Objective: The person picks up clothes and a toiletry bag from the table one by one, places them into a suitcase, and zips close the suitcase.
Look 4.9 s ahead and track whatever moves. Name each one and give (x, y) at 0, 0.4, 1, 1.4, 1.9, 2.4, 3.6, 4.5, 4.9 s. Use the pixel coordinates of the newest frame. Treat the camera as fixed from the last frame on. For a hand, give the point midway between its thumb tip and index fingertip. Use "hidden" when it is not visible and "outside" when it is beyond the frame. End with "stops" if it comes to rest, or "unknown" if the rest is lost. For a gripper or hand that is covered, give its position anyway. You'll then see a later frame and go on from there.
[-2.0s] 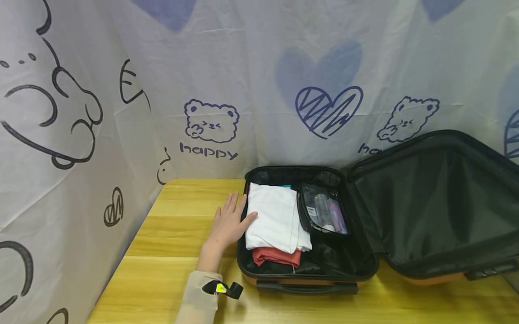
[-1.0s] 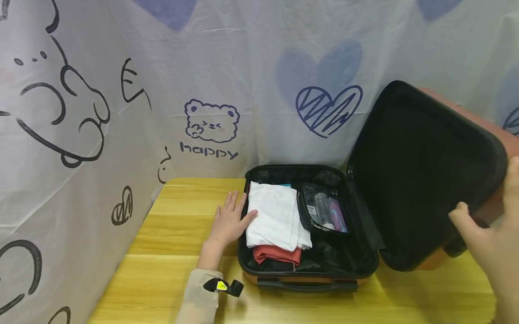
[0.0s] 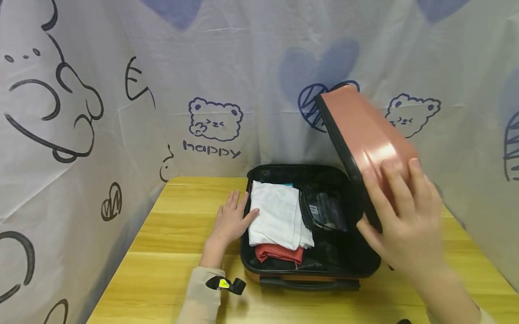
pink hard-shell suitcase: (328, 202) (323, 203) (322, 204) (316, 208) (313, 211) stops
right hand: (359, 193) (320, 207) (291, 231) (277, 243) (263, 247) (254, 253) (322, 241) (361, 236) (359, 236)

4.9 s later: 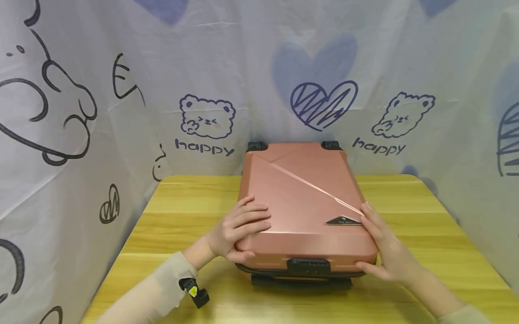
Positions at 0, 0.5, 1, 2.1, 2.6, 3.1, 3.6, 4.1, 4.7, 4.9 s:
left hand: (262, 234) (263, 235) (282, 243) (301, 250) (298, 249) (299, 250) (301, 248) (309, 247) stops
right hand: (353, 236) (350, 237) (368, 236) (363, 239) (359, 234) (360, 236) unknown

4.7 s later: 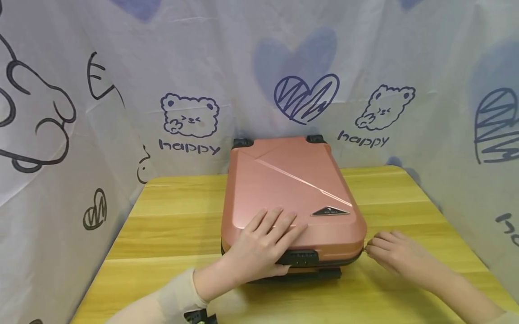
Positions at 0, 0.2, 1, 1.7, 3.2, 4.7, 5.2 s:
right hand: (360, 250) (357, 254) (336, 272) (335, 266) (341, 270) (334, 271) (319, 275)

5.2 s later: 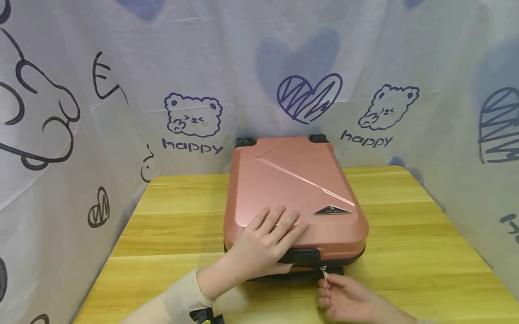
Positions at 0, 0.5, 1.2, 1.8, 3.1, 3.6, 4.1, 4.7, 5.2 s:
left hand: (296, 240) (298, 240) (296, 239) (296, 241) (274, 280) (277, 274) (291, 272) (300, 269) (296, 272)
right hand: (322, 273) (305, 272) (297, 271) (293, 274) (336, 225) (306, 236) (303, 238) stops

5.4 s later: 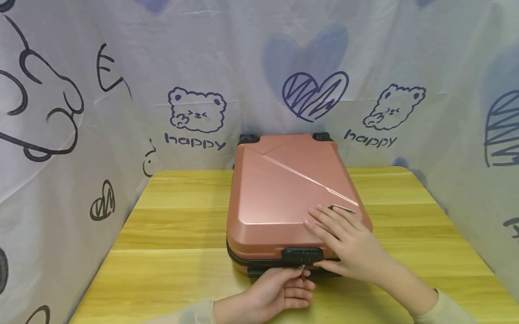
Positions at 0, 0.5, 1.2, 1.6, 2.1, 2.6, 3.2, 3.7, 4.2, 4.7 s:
left hand: (303, 268) (291, 268) (249, 267) (242, 265) (229, 261) (227, 260) (228, 259) (222, 256) (221, 253) (230, 258)
right hand: (304, 238) (306, 238) (307, 238) (308, 238) (308, 239) (308, 239) (292, 242) stops

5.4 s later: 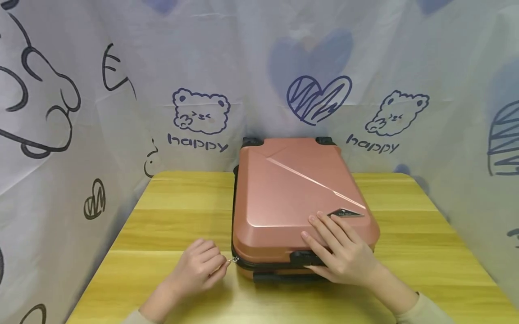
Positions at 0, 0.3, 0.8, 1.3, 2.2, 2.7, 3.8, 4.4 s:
pink hard-shell suitcase: (302, 206) (301, 205) (301, 204) (302, 205) (303, 207) (302, 208) (311, 216) (316, 221)
left hand: (226, 257) (224, 255) (230, 239) (234, 183) (249, 148) (252, 148) (248, 160) (244, 170)
right hand: (300, 244) (300, 244) (300, 246) (301, 245) (302, 246) (303, 247) (338, 257) (358, 256)

